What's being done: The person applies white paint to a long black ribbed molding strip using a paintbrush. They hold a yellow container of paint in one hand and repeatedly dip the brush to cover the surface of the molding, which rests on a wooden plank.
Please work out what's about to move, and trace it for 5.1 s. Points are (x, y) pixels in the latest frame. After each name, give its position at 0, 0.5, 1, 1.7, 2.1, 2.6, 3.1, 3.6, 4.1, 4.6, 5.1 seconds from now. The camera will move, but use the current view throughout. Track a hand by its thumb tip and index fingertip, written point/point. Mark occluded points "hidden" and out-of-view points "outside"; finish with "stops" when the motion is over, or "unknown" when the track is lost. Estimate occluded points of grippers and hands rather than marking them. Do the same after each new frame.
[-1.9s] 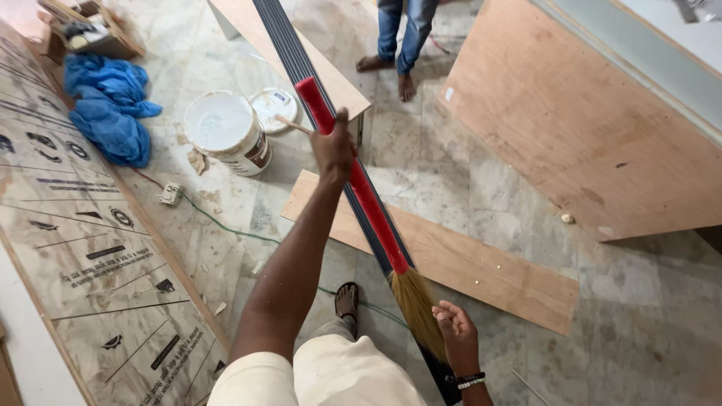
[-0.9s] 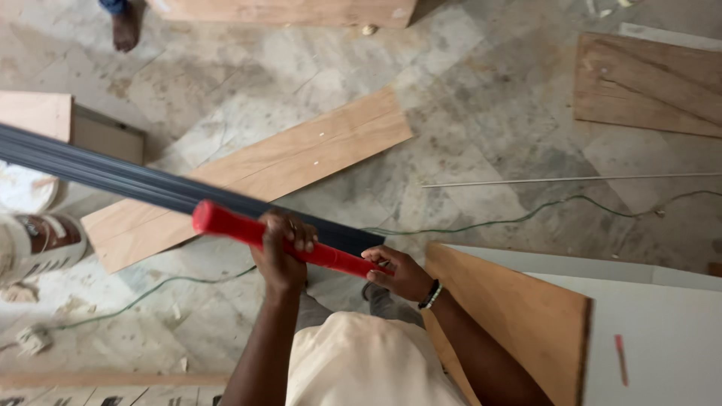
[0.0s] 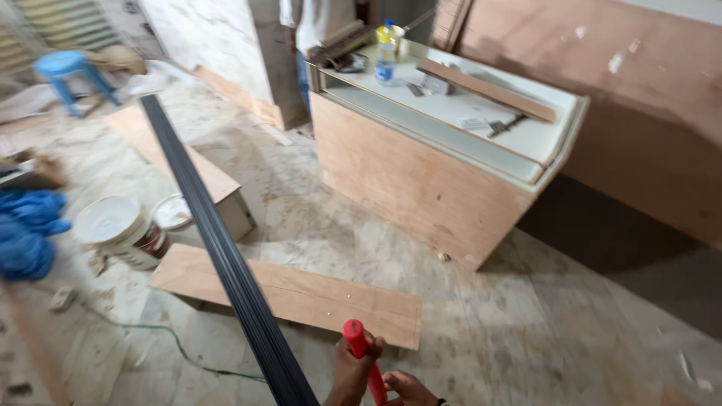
red-handled grass broom: (372, 378) (461, 322) (549, 334) (527, 232) (519, 192) hidden hidden hidden hidden hidden hidden
yellow paint container: (390, 39) (390, 39) (390, 39) (390, 39) (390, 39) (390, 39) (390, 39) (390, 39) (392, 31) (391, 22) outside
long thin paint applicator stick: (417, 20) (417, 20) (417, 20) (417, 20) (417, 20) (417, 20) (417, 20) (417, 20) (427, 1) outside outside
left hand: (380, 343)/(370, 349) (490, 331)/(481, 319) (529, 306)/(533, 307) (476, 250)/(478, 261) (470, 172)/(472, 179) (416, 171)/(420, 178) (366, 161)/(372, 165) (351, 140)/(357, 143) (352, 119)/(358, 123) (322, 127)/(328, 130) (340, 49)/(314, 36)
right hand: (381, 373)/(374, 381) (469, 317)/(450, 316) (565, 297)/(552, 293) (583, 212)/(572, 215) (508, 189)/(501, 196) (461, 127)/(456, 132) (424, 61)/(421, 64) (399, 56)/(400, 62) (398, 60)/(398, 65) (407, 49)/(405, 53) outside

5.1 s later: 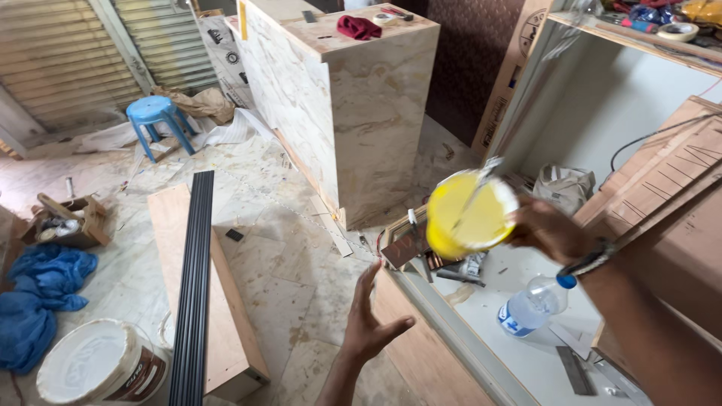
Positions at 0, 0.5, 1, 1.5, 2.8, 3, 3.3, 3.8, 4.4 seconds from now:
yellow paint container: (470, 214) (244, 383) (222, 346) (233, 259) (174, 138) (177, 142) (181, 154) (184, 166) (186, 169)
long thin paint applicator stick: (496, 161) (203, 306) (198, 267) (183, 166) (213, 145) (218, 152) (233, 171) (232, 177) (209, 160)
left hand: (411, 322)/(376, 267) (311, 405)/(268, 360) (280, 394)/(238, 364) (285, 318)/(241, 288) (232, 187)/(191, 186) (231, 185)/(197, 189) (235, 193)/(202, 196) (234, 198)/(202, 205) (235, 198)/(202, 206)
right hand: (513, 214)/(503, 212) (323, 341)/(316, 344) (293, 341)/(294, 337) (280, 224)/(275, 220) (285, 177)/(285, 179) (284, 178)/(283, 182) (293, 184)/(296, 188) (286, 187)/(286, 193) (268, 180)/(271, 186)

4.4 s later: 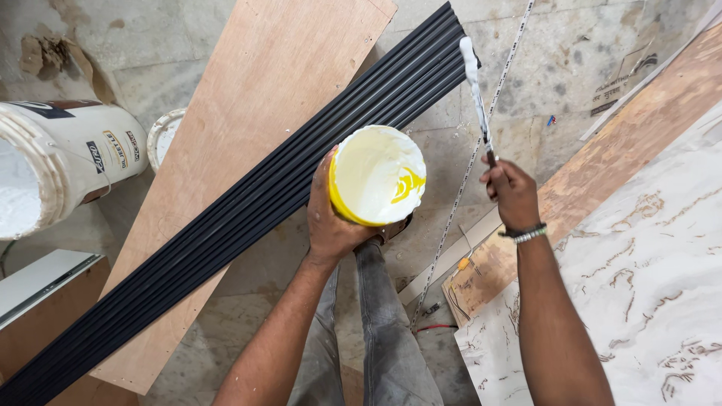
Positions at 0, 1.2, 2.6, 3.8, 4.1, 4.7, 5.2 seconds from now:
yellow paint container: (376, 176) (364, 188) (323, 180) (219, 111) (224, 122) (244, 101) (283, 109)
long thin paint applicator stick: (479, 109) (451, 114) (416, 144) (422, 98) (459, 75) (420, 122) (342, 126)
left hand: (393, 217)/(332, 152) (382, 227)/(324, 167) (359, 219)/(290, 168) (245, 144)/(203, 107) (240, 143)/(201, 112) (274, 145)/(179, 82) (308, 140)/(231, 80)
right hand: (494, 167)/(484, 161) (465, 165)/(470, 153) (437, 188)/(442, 174) (439, 160)/(432, 161) (458, 143)/(448, 142) (439, 195)/(454, 161) (391, 151)/(378, 139)

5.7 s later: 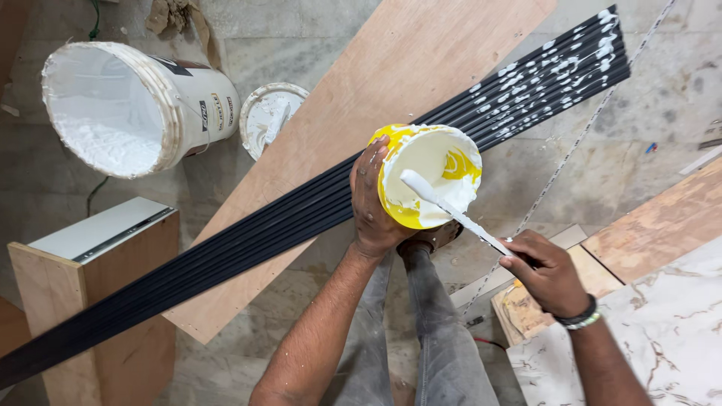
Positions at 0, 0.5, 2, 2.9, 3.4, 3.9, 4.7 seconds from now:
yellow paint container: (426, 176) (425, 185) (349, 239) (342, 239) (344, 241) (349, 251) (338, 246)
long thin paint applicator stick: (463, 219) (449, 225) (449, 173) (458, 155) (449, 182) (466, 158) (507, 152)
left hand: (444, 206)/(382, 148) (442, 218)/(385, 159) (384, 268)/(317, 227) (374, 265)/(321, 226) (374, 268)/(314, 227) (378, 278)/(319, 227) (367, 271)/(309, 230)
right hand: (503, 262)/(501, 245) (497, 247)/(486, 258) (463, 219)/(469, 212) (463, 206)/(469, 197) (457, 229)/(462, 223) (471, 206)/(476, 200) (513, 200)/(505, 201)

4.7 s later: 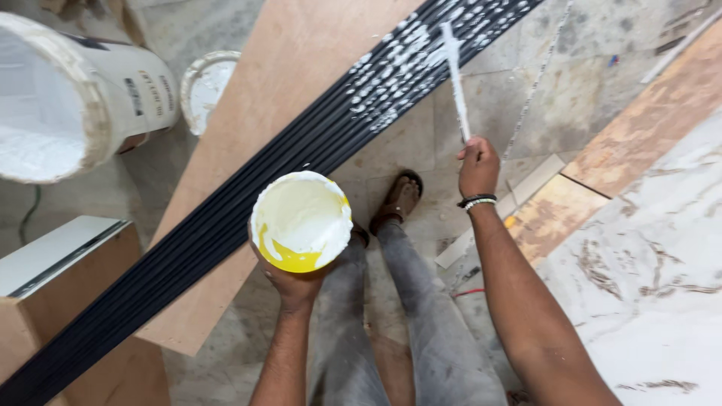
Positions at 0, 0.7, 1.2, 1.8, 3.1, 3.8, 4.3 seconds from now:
yellow paint container: (300, 222) (305, 216) (306, 206) (309, 201) (324, 222) (322, 219) (314, 219)
long thin paint applicator stick: (458, 90) (406, 92) (508, 39) (444, 163) (397, 224) (381, 235) (400, 219)
left hand: (337, 241)/(265, 212) (345, 238)/(273, 203) (347, 233)/(267, 195) (337, 224)/(259, 186) (348, 244)/(274, 207) (348, 244)/(274, 204) (344, 244)/(263, 203)
right hand: (474, 138)/(466, 141) (446, 127)/(444, 127) (514, 93)/(501, 98) (498, 183)/(494, 166) (440, 248)/(432, 247) (424, 253)/(414, 256) (430, 245)/(415, 251)

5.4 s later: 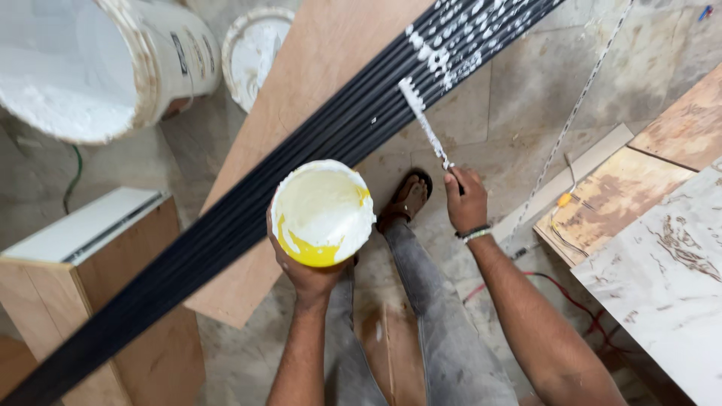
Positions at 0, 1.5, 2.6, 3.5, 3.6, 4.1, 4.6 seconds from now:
yellow paint container: (322, 214) (357, 200) (424, 211) (403, 200) (401, 198) (385, 197) (376, 206)
long thin paint applicator stick: (431, 135) (475, 123) (474, 225) (453, 211) (468, 200) (432, 110) (457, 65)
left hand: (360, 239)/(281, 197) (386, 233)/(328, 180) (437, 235)/(402, 184) (421, 232)/(361, 172) (418, 231)/(355, 171) (411, 235)/(337, 176) (406, 232)/(334, 182)
right hand: (446, 173)/(449, 165) (492, 169)/(491, 161) (495, 243)/(497, 226) (493, 241)/(484, 236) (500, 230)/(486, 236) (467, 148)/(456, 161) (478, 117)/(466, 133)

